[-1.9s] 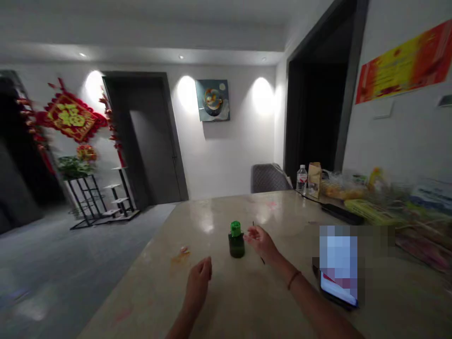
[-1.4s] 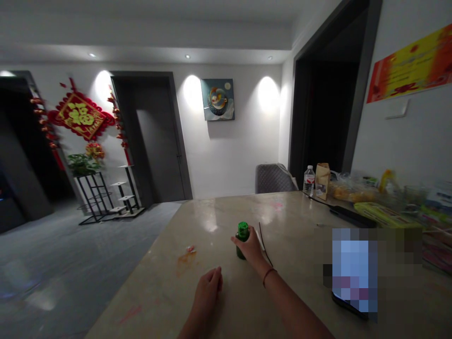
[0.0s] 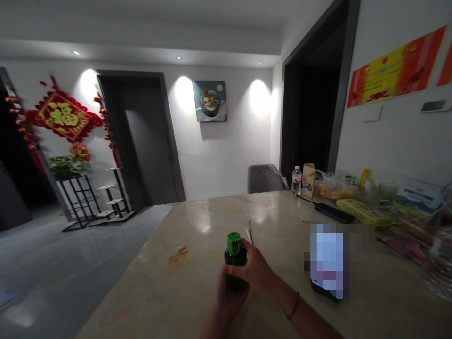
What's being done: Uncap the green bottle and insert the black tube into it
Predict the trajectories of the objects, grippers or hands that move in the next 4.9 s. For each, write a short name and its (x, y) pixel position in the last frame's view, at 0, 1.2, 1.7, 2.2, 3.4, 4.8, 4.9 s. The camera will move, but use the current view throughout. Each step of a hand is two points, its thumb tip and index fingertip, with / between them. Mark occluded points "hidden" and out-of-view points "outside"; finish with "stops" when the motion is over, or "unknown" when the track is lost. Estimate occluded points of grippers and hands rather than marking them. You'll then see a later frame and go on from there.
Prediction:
dark green glass bottle: (236, 268) (241, 276) (241, 276) (240, 278) (245, 282) (251, 274) (251, 272)
shiny green bottle cap: (234, 243) (243, 247) (244, 247) (245, 248) (250, 249) (254, 245) (254, 243)
left hand: (234, 264)/(239, 256) (235, 263)/(245, 265) (235, 263)/(246, 266) (235, 264)/(243, 267) unknown
right hand: (227, 269)/(233, 249) (233, 251)/(240, 242) (235, 250)/(239, 245) (238, 254)/(240, 248) (239, 258)/(247, 245) (247, 272)/(250, 243) (248, 269)/(251, 244)

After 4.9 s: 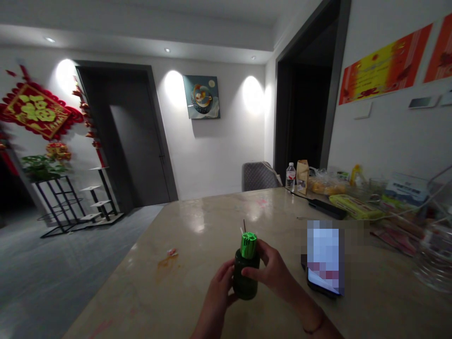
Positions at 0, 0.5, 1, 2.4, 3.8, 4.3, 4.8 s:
dark green glass bottle: (246, 276) (241, 277) (238, 278) (240, 286) stops
shiny green bottle cap: (249, 245) (245, 248) (245, 248) (251, 256) (248, 253) (249, 254) (252, 256)
left hand: (236, 267)/(238, 261) (248, 294)/(232, 266) (248, 294)/(232, 264) (246, 303)/(235, 271) stops
right hand: (242, 273)/(245, 245) (237, 276)/(242, 247) (245, 260)/(248, 247) (251, 260)/(250, 247) (248, 261)/(252, 241) stops

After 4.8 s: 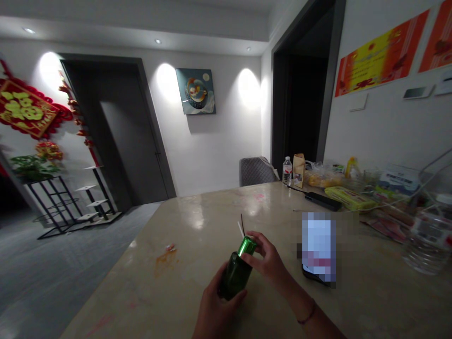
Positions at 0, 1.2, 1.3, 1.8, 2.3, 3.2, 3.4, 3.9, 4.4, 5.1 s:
right hand: (242, 256)/(246, 235) (244, 253)/(248, 243) (242, 255)/(249, 246) (245, 255)/(246, 236) (243, 256)/(244, 246) (244, 256)/(246, 239) stops

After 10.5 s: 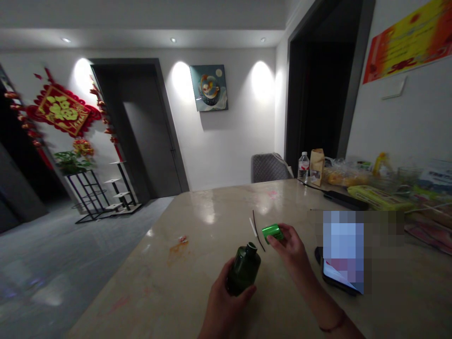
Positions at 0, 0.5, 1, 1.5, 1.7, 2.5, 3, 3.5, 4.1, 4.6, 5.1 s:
dark green glass bottle: (244, 269) (243, 267) (242, 268) (241, 268) (241, 267) (245, 266) (249, 258) (248, 258) (245, 258) (241, 254) (241, 255)
shiny green bottle cap: (272, 233) (276, 245) (286, 242) (290, 244) stops
left hand: (251, 287)/(239, 258) (251, 283)/(238, 258) (250, 283)/(237, 257) (250, 282)/(237, 256) (250, 283)/(237, 257) (251, 284)/(239, 255) (245, 277)/(232, 250) (236, 270)/(229, 248) (239, 270)/(238, 250) (236, 265)/(233, 246) (230, 266)/(228, 249)
right hand: (269, 236)/(277, 228) (270, 245)/(271, 233) (283, 242)/(284, 232) (270, 237)/(268, 232) (256, 256)/(253, 241) (249, 270)/(249, 246) (250, 263)/(253, 241) (248, 262)/(253, 241) (243, 265)/(248, 240) (241, 260)/(245, 237) (256, 253)/(255, 238)

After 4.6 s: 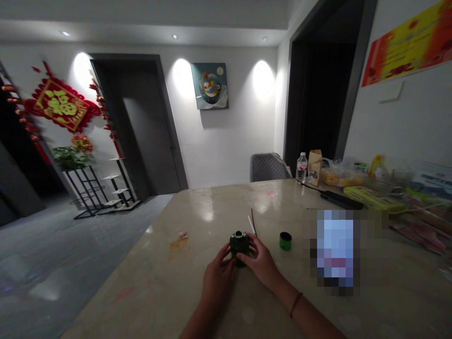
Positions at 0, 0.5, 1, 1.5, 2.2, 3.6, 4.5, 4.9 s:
thin black tube: (254, 228) (254, 228) (255, 228) (254, 231) (231, 235) (258, 241) (259, 236) (273, 207)
left hand: (235, 259)/(232, 242) (229, 260)/(227, 244) (225, 258)/(226, 253) (224, 258)/(225, 255) (214, 253)/(213, 240) (229, 269)/(236, 265) (233, 271)/(239, 258) (225, 266)/(229, 249)
right hand: (239, 255)/(244, 233) (254, 248)/(253, 235) (260, 249)/(256, 246) (270, 248)/(263, 246) (259, 258)/(262, 255) (258, 243)/(255, 241) (267, 231)/(264, 231) (280, 204)/(280, 205)

